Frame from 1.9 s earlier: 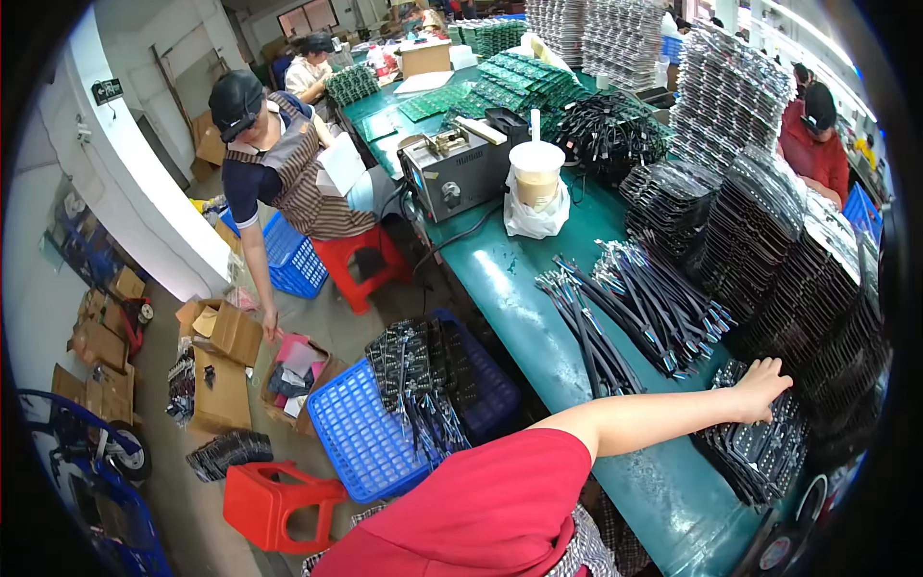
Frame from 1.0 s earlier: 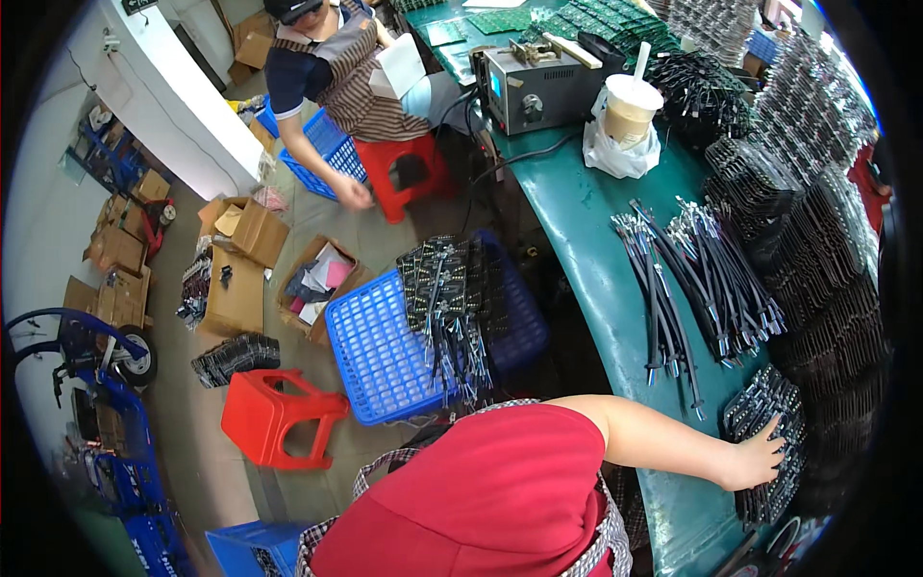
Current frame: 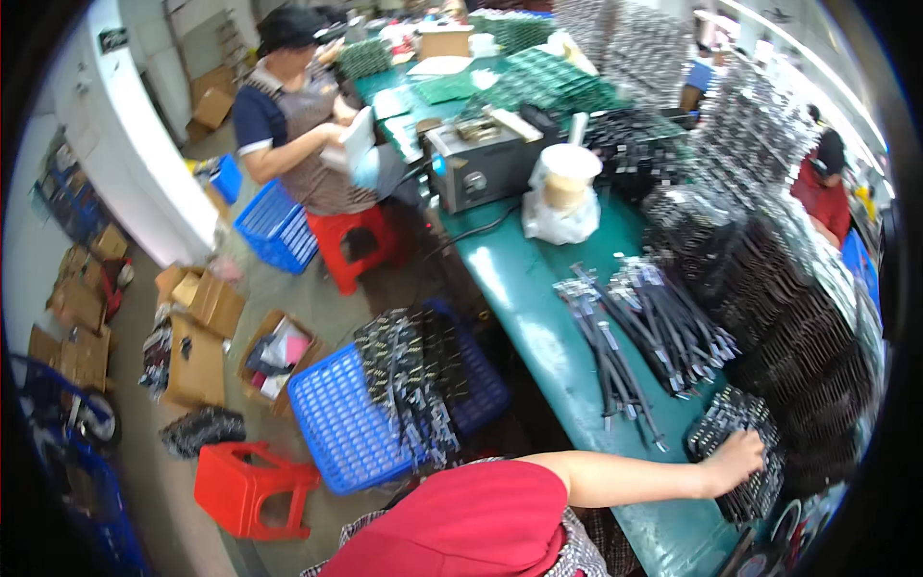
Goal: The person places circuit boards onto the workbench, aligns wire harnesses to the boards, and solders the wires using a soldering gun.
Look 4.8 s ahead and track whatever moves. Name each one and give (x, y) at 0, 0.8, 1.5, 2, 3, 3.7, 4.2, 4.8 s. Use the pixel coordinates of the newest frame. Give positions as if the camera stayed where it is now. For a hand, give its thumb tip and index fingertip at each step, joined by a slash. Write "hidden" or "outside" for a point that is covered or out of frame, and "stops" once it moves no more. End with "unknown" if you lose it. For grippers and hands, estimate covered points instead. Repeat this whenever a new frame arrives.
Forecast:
black circuit board panel: (738, 450) (761, 459) (664, 539) (659, 546) (680, 546) (684, 546) stops
left hand: (749, 477)/(754, 463) (740, 439)/(763, 401) (623, 524)/(661, 496) (596, 535)/(636, 538) outside outside (639, 575)/(679, 567) (711, 396)/(725, 395)

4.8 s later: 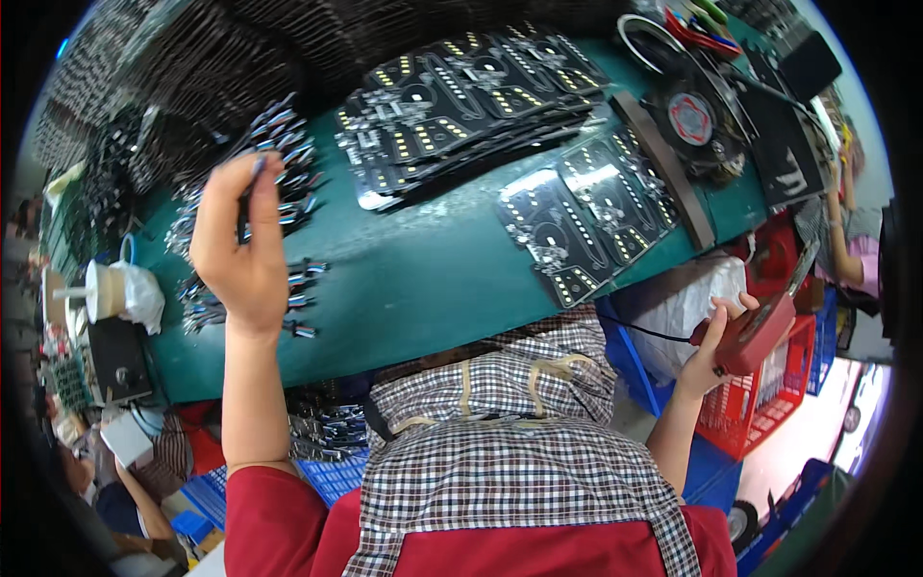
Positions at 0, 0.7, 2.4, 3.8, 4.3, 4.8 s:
red soldering gun: (757, 332) (697, 365) (694, 354) (767, 320) (676, 393) (642, 396)
black wire harness: (245, 209) (395, 300) (406, 298) (402, 305) (416, 351) (413, 324)
left hand: (285, 195)/(287, 172) (492, 291)/(519, 261) (503, 287)/(522, 260) (501, 291)/(528, 257) (508, 308)/(534, 276) (505, 306)/(539, 275)
right hand: (723, 310)/(768, 304) (676, 411)/(654, 350) (662, 399)/(660, 338) (734, 375)/(731, 303) (620, 425)/(631, 382) (596, 419)/(621, 362)

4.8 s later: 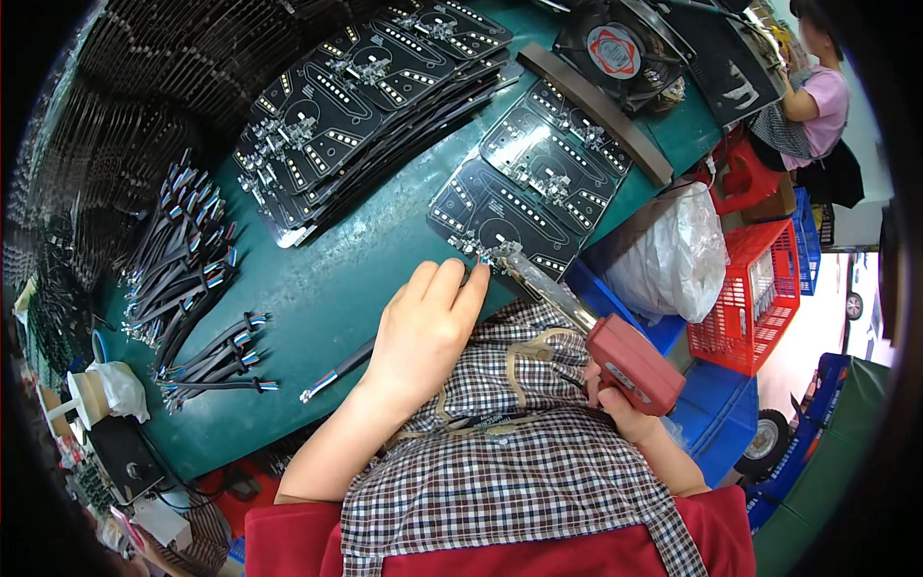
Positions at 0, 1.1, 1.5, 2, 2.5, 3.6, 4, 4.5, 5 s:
red soldering gun: (630, 361) (620, 370) (665, 355) (675, 321) (687, 317) (727, 266) (705, 302) (680, 321) (672, 319)
black wire harness: (368, 351) (379, 359) (387, 364) (413, 335) (413, 335) (413, 335) (413, 335) hidden hidden
black wire harness: hidden hidden hidden hidden (158, 274) (84, 411) (203, 349) (408, 259) (411, 264)
left hand: (456, 308)/(482, 267) (466, 307)/(488, 264) (481, 307)/(493, 267) (261, 342)/(240, 315) (154, 288)/(159, 270) (93, 406)/(79, 396) (360, 257)/(374, 204) (503, 243)/(527, 200) (500, 244)/(524, 200)
right hand: (586, 397)/(599, 329) (575, 402)/(592, 344) (623, 392)/(623, 336) (648, 352)/(644, 309) (660, 347)/(657, 305) (697, 282)/(698, 246) (673, 329)/(675, 281) (645, 356)/(643, 296) (626, 358)/(626, 299)

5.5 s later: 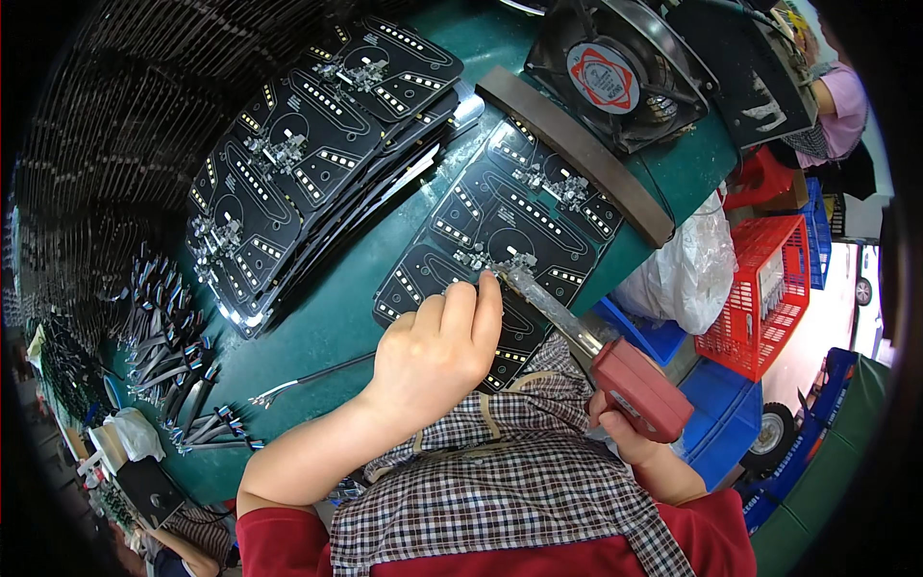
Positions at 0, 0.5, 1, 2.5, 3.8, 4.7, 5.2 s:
red soldering gun: (637, 387) (645, 393) (632, 395) (643, 403) (701, 374) (712, 330) (713, 342)
black wire harness: (361, 359) (361, 362) (365, 371) (366, 366) (345, 418) (409, 396) hidden
black wire harness: hidden hidden hidden hidden hidden (192, 412) (388, 318)
left hand: (466, 318)/(478, 277) (466, 320)/(480, 277) (464, 315)/(485, 275) (472, 321)/(485, 285) (423, 395)/(436, 342) (204, 403)/(198, 396) (521, 255)/(543, 207)
right hand: (589, 418)/(605, 353) (593, 424)/(604, 365) (575, 424)/(598, 367) (587, 432)/(593, 397) (669, 401)/(664, 355) (685, 351)/(678, 326) (675, 369)/(683, 312)

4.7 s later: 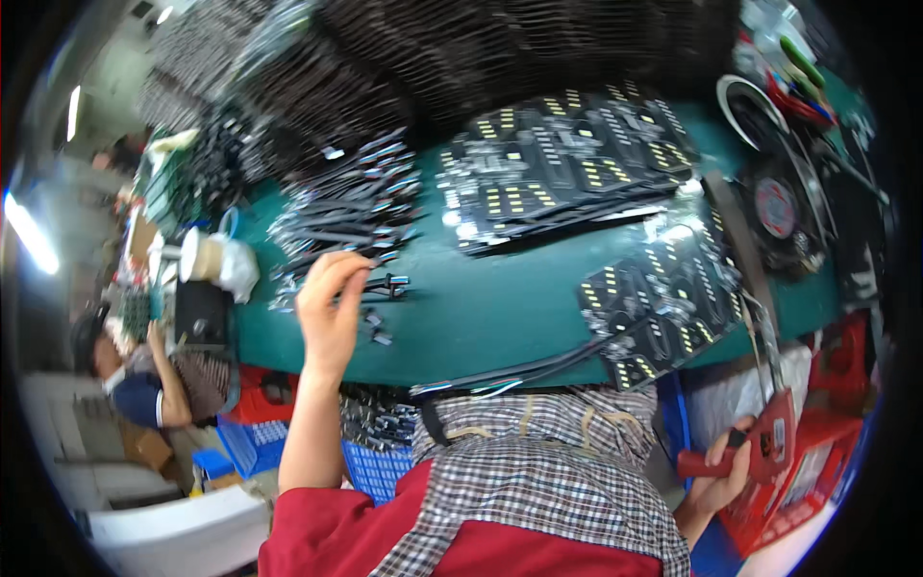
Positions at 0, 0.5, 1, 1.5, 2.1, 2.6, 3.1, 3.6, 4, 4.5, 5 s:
red soldering gun: (772, 433) (771, 439) (760, 419) (758, 412) (763, 416) (749, 418) (760, 413) (742, 424) (755, 425) (736, 429) (740, 432)
black wire harness: (353, 274) (596, 291) (602, 298) (606, 295) (605, 296) (603, 299) stops
left hand: (370, 275)/(373, 266) (687, 300)/(713, 274) (674, 302)/(704, 271) (675, 300)/(705, 270) (676, 302)/(703, 274) (675, 307)/(699, 275) stops
right hand: (747, 442)/(750, 422) (740, 444)/(759, 409) (728, 431)/(740, 393) (723, 428)/(734, 392) (736, 425)/(742, 391) (711, 430)/(731, 390) (733, 424)/(740, 388) (702, 436)/(729, 392) (714, 434)/(733, 394) (697, 435)/(729, 396) (704, 437)/(732, 396)

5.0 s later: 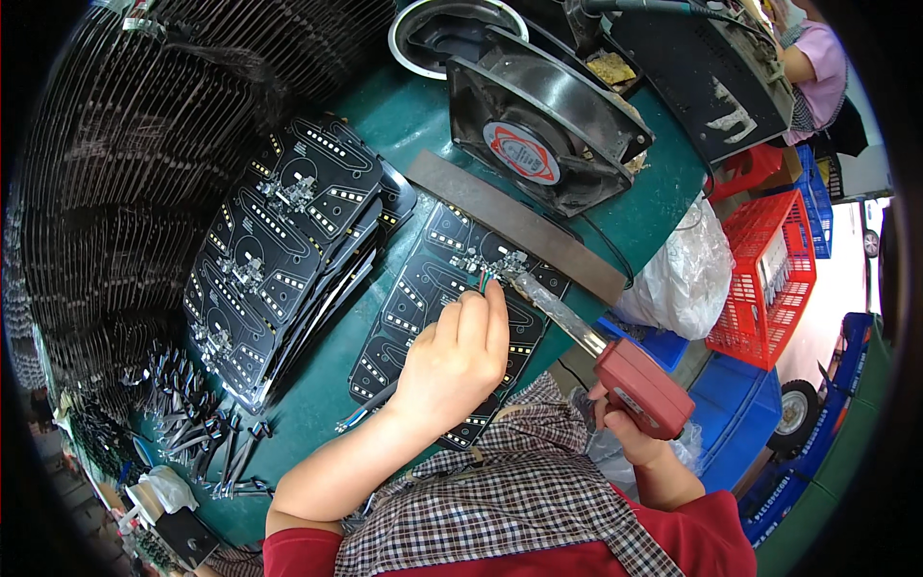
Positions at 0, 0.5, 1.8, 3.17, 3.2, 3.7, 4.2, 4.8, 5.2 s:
red soldering gun: (640, 385) (630, 387) (660, 254) (657, 247) (659, 246) (640, 263) (636, 248) (630, 246) (634, 262)
black circuit board panel: (451, 320) (451, 320) (435, 359) hidden hidden hidden hidden hidden hidden
black circuit board panel: (271, 254) (271, 254) (271, 254) (271, 254) (271, 254) (281, 254) (227, 266) (434, 363) (448, 326)
left hand: (478, 327)/(486, 284) (479, 327)/(488, 284) (431, 447)/(475, 413) (371, 516)/(365, 509) (368, 519)/(364, 508) (341, 299)/(295, 229) (237, 364)/(214, 309) (445, 455)/(458, 411) (456, 436)/(454, 391)
right hand: (594, 419)/(611, 350) (587, 413)/(606, 352) (603, 254)/(697, 245) (612, 246)/(697, 233) (609, 247)/(696, 235) (597, 262)/(679, 252) (595, 256)/(671, 238) (590, 252)/(663, 234) (585, 267)/(677, 254)

